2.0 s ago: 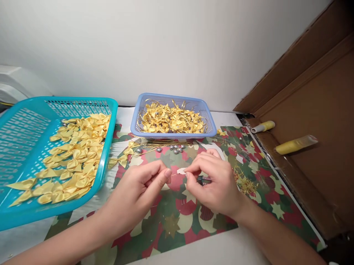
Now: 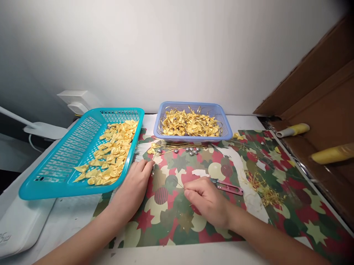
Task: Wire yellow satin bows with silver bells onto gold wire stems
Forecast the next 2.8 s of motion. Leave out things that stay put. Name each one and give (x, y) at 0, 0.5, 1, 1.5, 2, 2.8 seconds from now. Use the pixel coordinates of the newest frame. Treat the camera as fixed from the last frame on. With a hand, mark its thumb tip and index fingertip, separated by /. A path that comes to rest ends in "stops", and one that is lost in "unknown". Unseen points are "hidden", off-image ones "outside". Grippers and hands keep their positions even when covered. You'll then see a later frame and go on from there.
yellow satin bow: (161, 168) (177, 177) (178, 182) (177, 176) (179, 186) (176, 185)
thin gold wire: (185, 194) (187, 184) (195, 175) (186, 177) (187, 183) (187, 181)
left hand: (148, 173)/(158, 170) (179, 170)/(174, 167) (177, 181)/(181, 182) (179, 183)/(172, 171) (176, 173)/(181, 186) (178, 186)/(176, 186)
right hand: (186, 194)/(203, 199) (189, 183)/(197, 197) (198, 178)/(209, 193) (191, 177)/(183, 186) (190, 182)/(182, 191) (190, 177)/(186, 192)

